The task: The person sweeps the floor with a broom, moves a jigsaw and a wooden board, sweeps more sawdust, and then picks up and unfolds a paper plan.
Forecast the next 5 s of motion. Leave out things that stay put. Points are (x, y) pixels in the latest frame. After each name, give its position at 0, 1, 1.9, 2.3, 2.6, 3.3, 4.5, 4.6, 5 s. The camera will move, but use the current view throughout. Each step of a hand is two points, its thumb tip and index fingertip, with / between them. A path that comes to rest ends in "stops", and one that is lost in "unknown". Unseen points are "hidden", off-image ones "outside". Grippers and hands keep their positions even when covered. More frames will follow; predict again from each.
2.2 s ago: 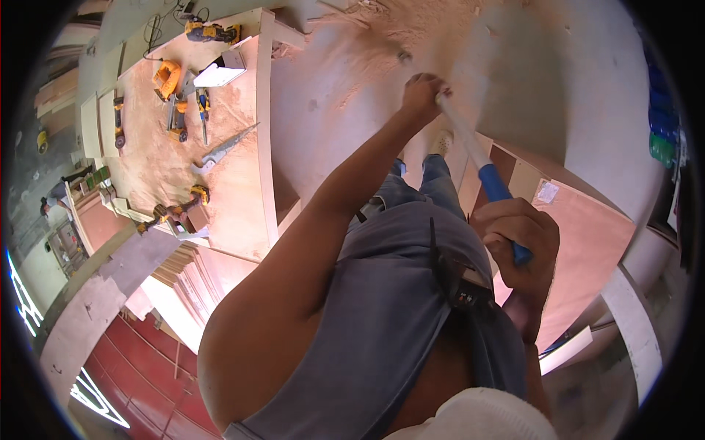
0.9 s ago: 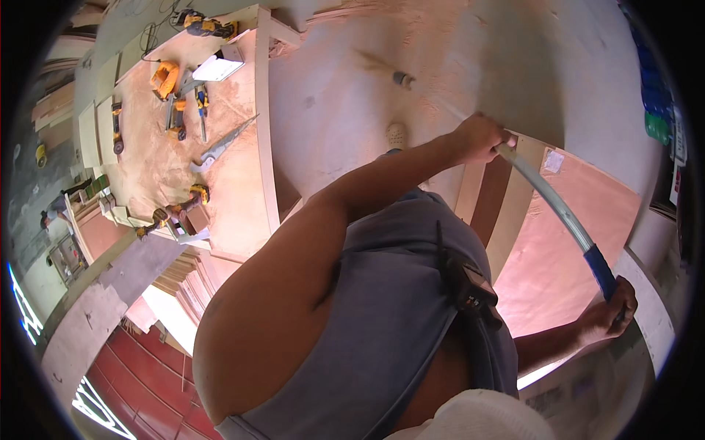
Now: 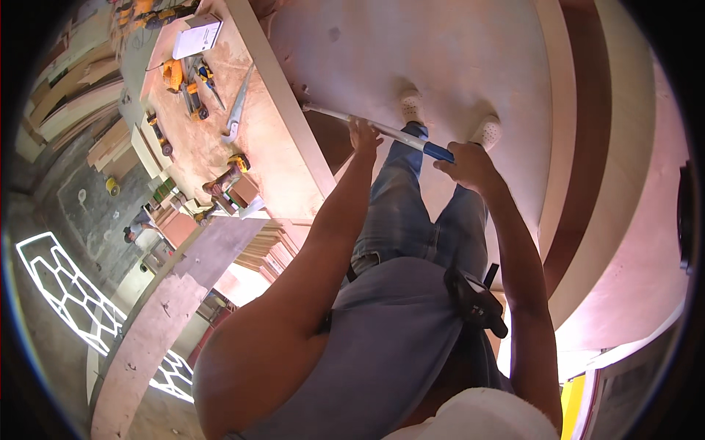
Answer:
broom with silver and blue handle: (358, 122) (368, 120) (355, 120) (313, 75) (331, 80) (397, 129) (497, 116) (482, 105) (449, 74)
roll of masking tape: hidden (287, 4) (287, 4) (287, 4) (287, 4) (287, 4) (287, 4) (287, 4) outside
left hand: (368, 120)/(359, 117) (392, 121)/(385, 124) (388, 130)/(388, 131) (339, 81)/(318, 83) (368, 120)/(343, 107) (421, 141)/(421, 148) (361, 17)/(355, 19) (357, 13)/(349, 12) (347, 12)/(341, 9)
right hand: (436, 165)/(451, 161) (451, 149)/(453, 143) (446, 177)/(451, 173) (357, 123)/(368, 125) (383, 173)/(388, 176) (487, 264)/(500, 258) (493, 188)/(506, 203) (468, 150)/(482, 164) (376, 56)/(389, 64)

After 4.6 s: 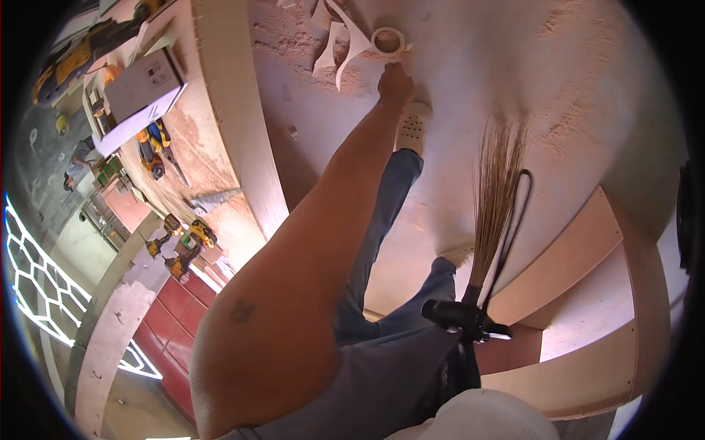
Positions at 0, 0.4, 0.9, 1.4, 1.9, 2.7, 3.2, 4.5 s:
broom with silver and blue handle: (478, 275) (471, 275) (475, 285) (502, 300) (485, 301) (378, 242) (421, 276) (341, 269)
roll of masking tape: (388, 41) (387, 43) (407, 115) (292, 242) (197, 220) stops
left hand: (410, 79)/(398, 69) (394, 60)/(387, 50) (406, 100)/(395, 107) (294, 266)/(291, 270) (394, 294)/(386, 279) (394, 249)/(378, 232) (423, 304)/(420, 287) (370, 277)/(358, 268)
right hand: (443, 325)/(448, 329) (406, 179)/(415, 184) (435, 272)/(444, 272) (481, 350)/(490, 347) (480, 346)/(491, 344) (384, 340)/(390, 341) (390, 369)/(396, 373) (387, 328)/(397, 325)

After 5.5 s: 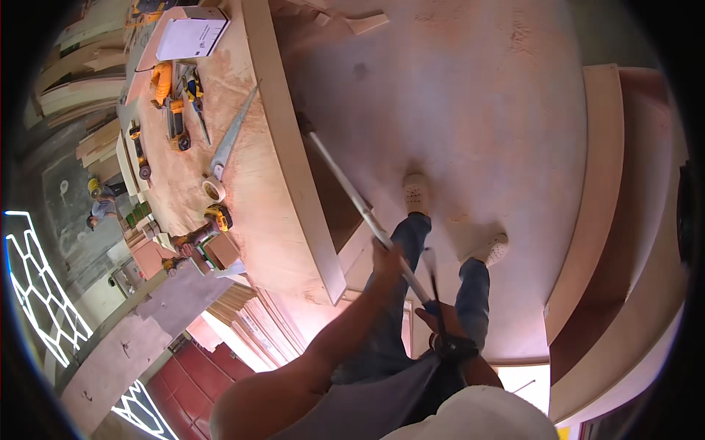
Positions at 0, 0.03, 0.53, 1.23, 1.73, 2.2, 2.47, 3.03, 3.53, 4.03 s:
broom with silver and blue handle: (355, 198) (353, 198) (342, 190) (342, 152) (421, 167) (354, 217) (365, 173) (420, 176) (399, 289) outside
left hand: (403, 244)/(388, 235) (395, 234)/(382, 227) (373, 221)/(362, 216) (365, 186)/(346, 171) (445, 199)/(431, 186) (369, 212)/(343, 204) (387, 194)/(363, 178) (468, 242)/(435, 202) (489, 247)/(481, 223) (534, 70)/(522, 61)
right hand: (416, 307)/(425, 308) (412, 304)/(421, 306) (397, 303)/(403, 308) (385, 284)/(389, 288) (461, 354)/(474, 339) (423, 321)/(430, 307) (404, 292)/(411, 289) (480, 357)/(491, 343) unknown

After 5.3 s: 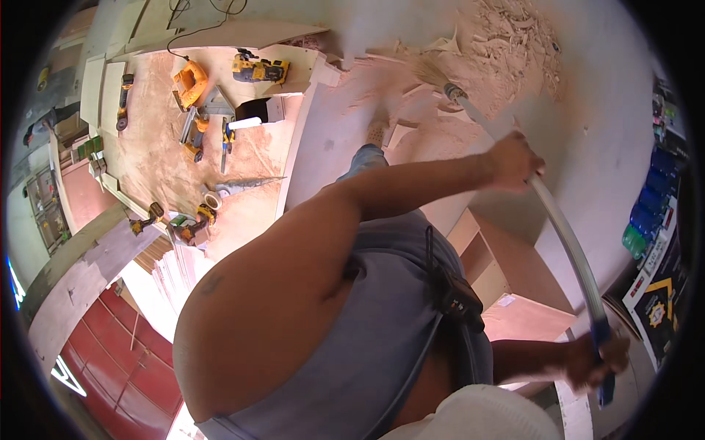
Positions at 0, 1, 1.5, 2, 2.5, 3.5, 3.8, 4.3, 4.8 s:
broom with silver and blue handle: (512, 154) outside hidden hidden hidden hidden hidden hidden hidden
orange corded jigsaw: (191, 82) (191, 82) (191, 82) (191, 82) (191, 82) (163, 80) (127, 36) (104, 56) (90, 72)
left hand: (524, 181)/(529, 174) outside outside (248, 14)/(247, 23) (225, 94)/(235, 96) (161, 85)/(168, 90) (122, 49)/(125, 52) unknown

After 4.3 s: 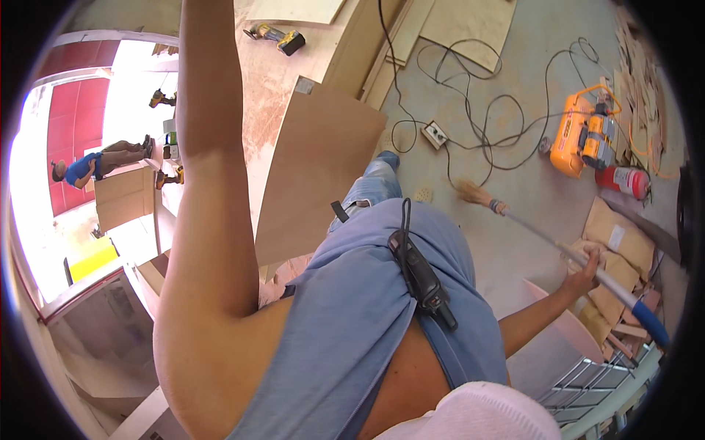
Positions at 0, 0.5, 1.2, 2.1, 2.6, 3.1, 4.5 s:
broom with silver and blue handle: (562, 247) (555, 171) (527, 112) (531, 112) (536, 156) (533, 235) (559, 207)
orange corded jigsaw: (292, 36) outside outside stops
plywood board with sticker: (314, 165) (314, 165) (314, 165) (327, 165) (380, 198) (362, 189) (352, 153)
left hand: outside outside (301, 9)/(305, 15) (293, 169)/(275, 170) (374, 217)/(374, 212) (340, 227)/(342, 225) (322, 212)/(316, 210)
right hand: (597, 250)/(591, 250) (593, 167)/(587, 175) (561, 99)/(559, 109) (566, 75)/(564, 85) (564, 138)/(562, 141) (556, 234)/(555, 228) (573, 205)/(570, 205)

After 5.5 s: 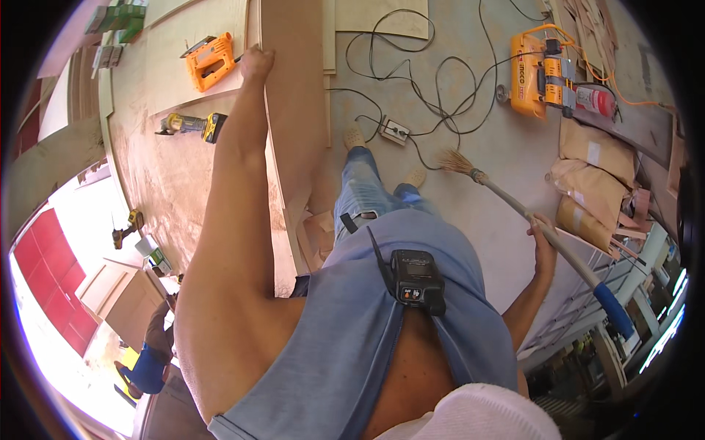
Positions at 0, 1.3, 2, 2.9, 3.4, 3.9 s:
broom with silver and blue handle: (515, 206) (525, 193) (493, 206) (456, 287) (425, 318) (409, 279)
plywood board with sticker: (294, 88) (284, 68) (312, 113) stops
left hand: (272, 51)/(261, 51) (276, 36)/(238, 27) (487, 183)/(488, 173) (473, 264)/(471, 257) (450, 291)/(447, 284) (419, 279)/(416, 276)
right hand: (533, 222)/(535, 215) (546, 202)/(545, 199) (632, 302)/(631, 280) (579, 343)/(577, 332) (526, 388)/(535, 374) (468, 349)/(476, 339)

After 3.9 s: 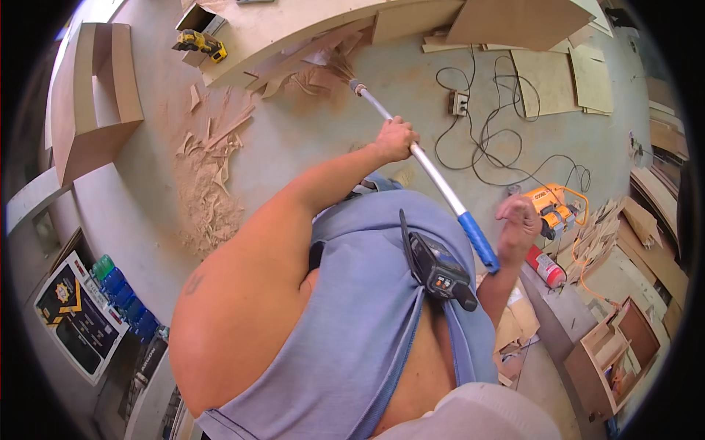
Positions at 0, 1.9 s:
broom with silver and blue handle: (405, 137) (401, 104)
left hand: (415, 148)/(413, 144) (417, 113)/(421, 108)
right hand: (519, 207)/(507, 219) (483, 214)/(492, 224)

